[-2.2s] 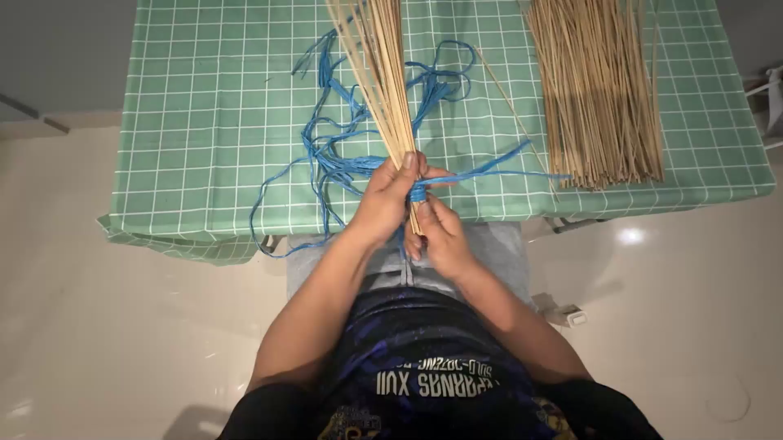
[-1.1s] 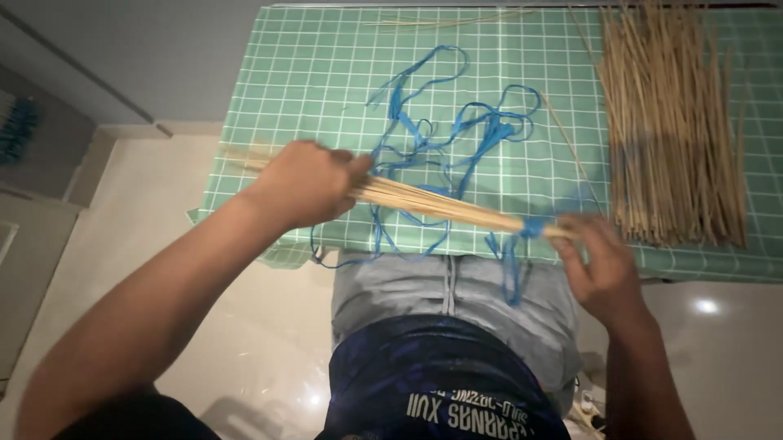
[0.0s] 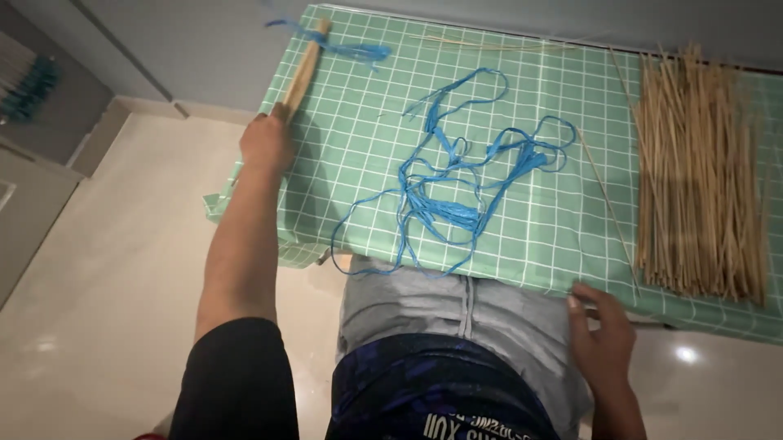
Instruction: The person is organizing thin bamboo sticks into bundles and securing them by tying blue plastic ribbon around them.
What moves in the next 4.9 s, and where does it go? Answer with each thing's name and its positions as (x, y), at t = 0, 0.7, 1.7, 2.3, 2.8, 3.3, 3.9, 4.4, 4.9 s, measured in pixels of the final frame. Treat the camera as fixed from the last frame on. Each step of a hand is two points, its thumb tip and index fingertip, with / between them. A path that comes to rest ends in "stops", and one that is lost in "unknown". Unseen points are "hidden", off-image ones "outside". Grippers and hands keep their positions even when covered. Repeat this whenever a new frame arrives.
bamboo stick bundle tied with blue ribbon: (284, 116) (426, 144) stops
bundle of thin bamboo sticks: hidden hidden hidden hidden hidden (770, 193) (767, 193) outside (709, 155)
left hand: (280, 129)/(283, 114) (331, 161)/(299, 119) (426, 255)/(415, 224) (427, 252)/(415, 223) (425, 251)/(414, 222) (426, 252)/(413, 220) (425, 251)/(413, 221) (420, 248)/(401, 212) (596, 197)/(590, 156)
right hand: (574, 306)/(577, 289) (714, 290)/(726, 281) (696, 245)/(712, 240) (711, 232)/(745, 218) (714, 229)/(756, 219) (744, 229)/(748, 224) (731, 224)/(730, 212) outside (680, 189)/(683, 182)

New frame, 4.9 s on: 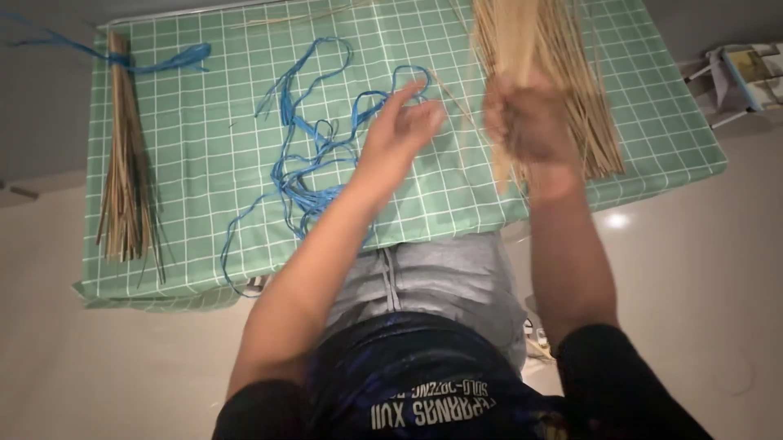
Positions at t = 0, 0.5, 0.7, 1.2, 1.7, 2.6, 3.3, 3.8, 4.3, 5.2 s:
bundle of thin bamboo sticks: (515, 49) (392, 58) (416, 58) (415, 74) (459, 74) (430, 73) (415, 60) (410, 58) (411, 62) (162, 94)
left hand: (436, 123)/(423, 85) (422, 68)/(423, 95) (445, 89)/(433, 119) (445, 128)/(438, 133) (457, 140)/(448, 134) (440, 127)/(439, 141) (448, 97)/(440, 77) (441, 88)/(445, 93) (448, 93)/(447, 92) (153, 66)/(202, 116)
right hand: (506, 88)/(506, 81) (402, 149)/(406, 101) (402, 157)/(408, 114) (384, 163)/(392, 131) (384, 166)/(394, 143) (391, 165)/(400, 158) (395, 169)/(400, 173) (396, 173)/(399, 160) (385, 169)/(393, 165) (423, 182)/(414, 104)

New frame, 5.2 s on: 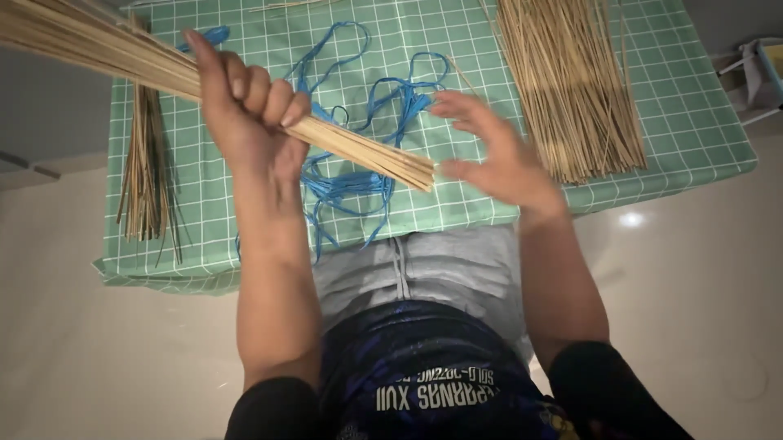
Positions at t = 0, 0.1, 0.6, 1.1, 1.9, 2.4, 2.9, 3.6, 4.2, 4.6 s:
bundle of thin bamboo sticks: (190, 78) (201, 84) (216, 105) (218, 111) (221, 110) (220, 108) (224, 110) (195, 107) (243, 97) (448, 61)
left hand: (182, 49)/(228, 101) (207, 61)/(249, 111) (253, 91)/(287, 140) (243, 101)/(280, 150) (249, 105)/(288, 153) (252, 101)/(291, 152) (262, 101)/(298, 150) (225, 95)/(265, 141) (320, 101)/(322, 125) (490, 90)/(476, 128)
right hand: (444, 174)/(438, 94) (401, 216)/(396, 119) (373, 211)/(379, 169) (383, 215)/(372, 178) (390, 190)/(387, 190) (391, 188)/(386, 187) (397, 180)/(394, 181) (432, 186)/(427, 184) (378, 238)/(384, 126) (386, 189)/(396, 143)

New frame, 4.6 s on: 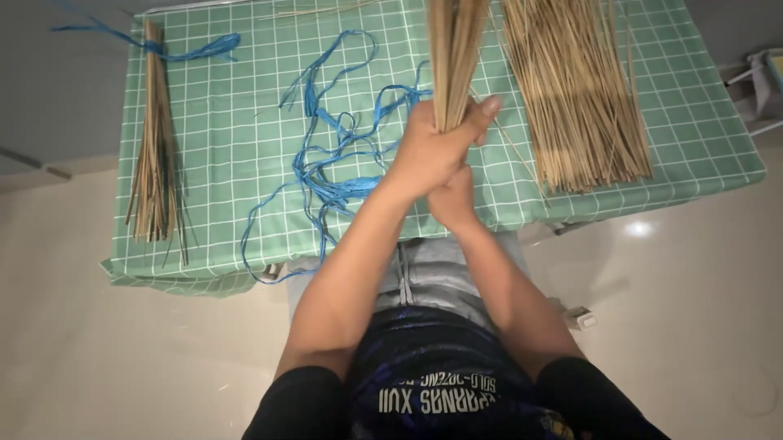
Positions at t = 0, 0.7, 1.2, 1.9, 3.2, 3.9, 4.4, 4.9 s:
bundle of thin bamboo sticks: (453, 67) (471, 73) (454, 65) (415, 72) (250, 251) (276, 271) (289, 248) (324, 156)
blue plastic ribbon strand: (406, 93) (406, 93) (406, 93) (406, 93) (406, 93) (406, 93) (369, 62) (350, 89)
left hand: (494, 97)/(480, 133) (491, 157)/(477, 124) (496, 100)/(497, 77) (460, 89)/(450, 111) (395, 254)/(394, 195) (320, 214)/(317, 243) (310, 185)/(312, 213) (353, 80)/(368, 110)
right hand: (389, 192)/(400, 148) (405, 176)/(419, 158) (414, 174)/(424, 173) (415, 179)/(417, 179) (410, 234)/(418, 232) (407, 159)/(396, 127) (399, 75)/(367, 37) (407, 83)/(378, 45)

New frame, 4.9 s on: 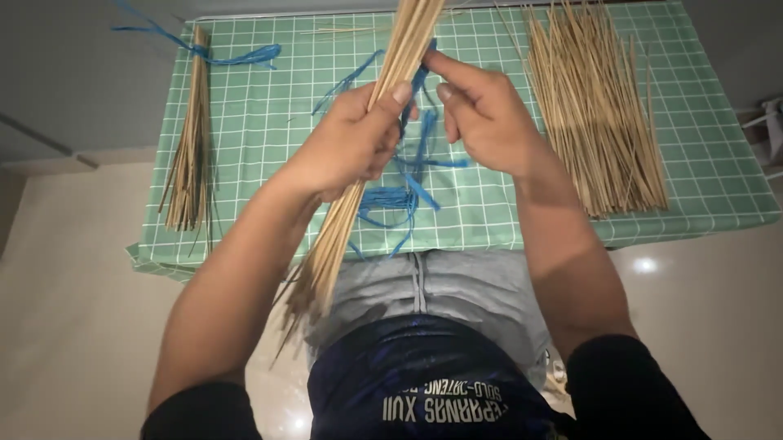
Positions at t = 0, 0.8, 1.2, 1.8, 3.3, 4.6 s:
bundle of thin bamboo sticks: (362, 159) (127, 260) (51, 310) (91, 311) (386, 252) (397, 258)
blue plastic ribbon strand: (418, 98) (328, 163) (314, 177) (416, 197) (458, 279) (445, 284)
left hand: (400, 90)/(408, 119) (113, 216)/(133, 230) (52, 334)/(15, 298) (79, 245)/(93, 261) (436, 204)/(443, 187) (449, 223)/(455, 214)
right hand: (445, 97)/(421, 59) (540, 121)/(532, 108) (585, 134)/(581, 119) (702, 139)/(781, 127) (465, 208)/(451, 198) (454, 214)/(456, 234)

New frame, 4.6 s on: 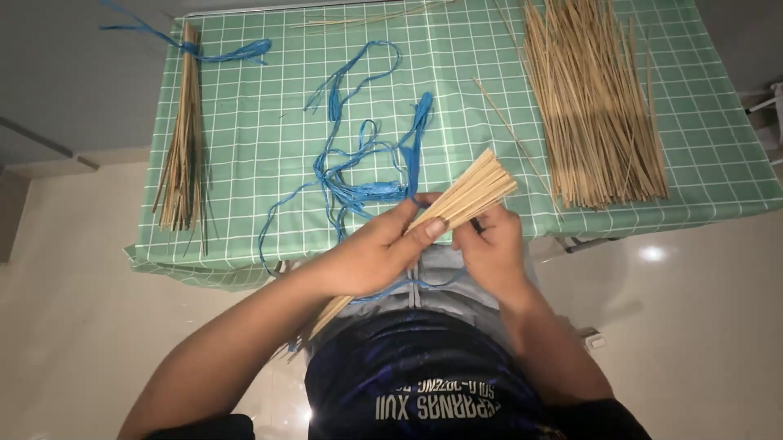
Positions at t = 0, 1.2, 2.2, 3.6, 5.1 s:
bundle of thin bamboo sticks: (385, 257) (250, 242) (263, 231) (247, 182) (265, 226)
blue plastic ribbon strand: (434, 281) (431, 230) (420, 212) (440, 231) (455, 240)
left hand: (435, 220)/(444, 211) (426, 242)/(414, 214) (416, 210)/(385, 212) (383, 224)/(377, 232) (452, 260)/(401, 228)
right hand: (443, 211)/(445, 231) (455, 203)/(456, 198) (452, 235)/(446, 229) (459, 185)/(482, 153) (441, 187)/(435, 185)

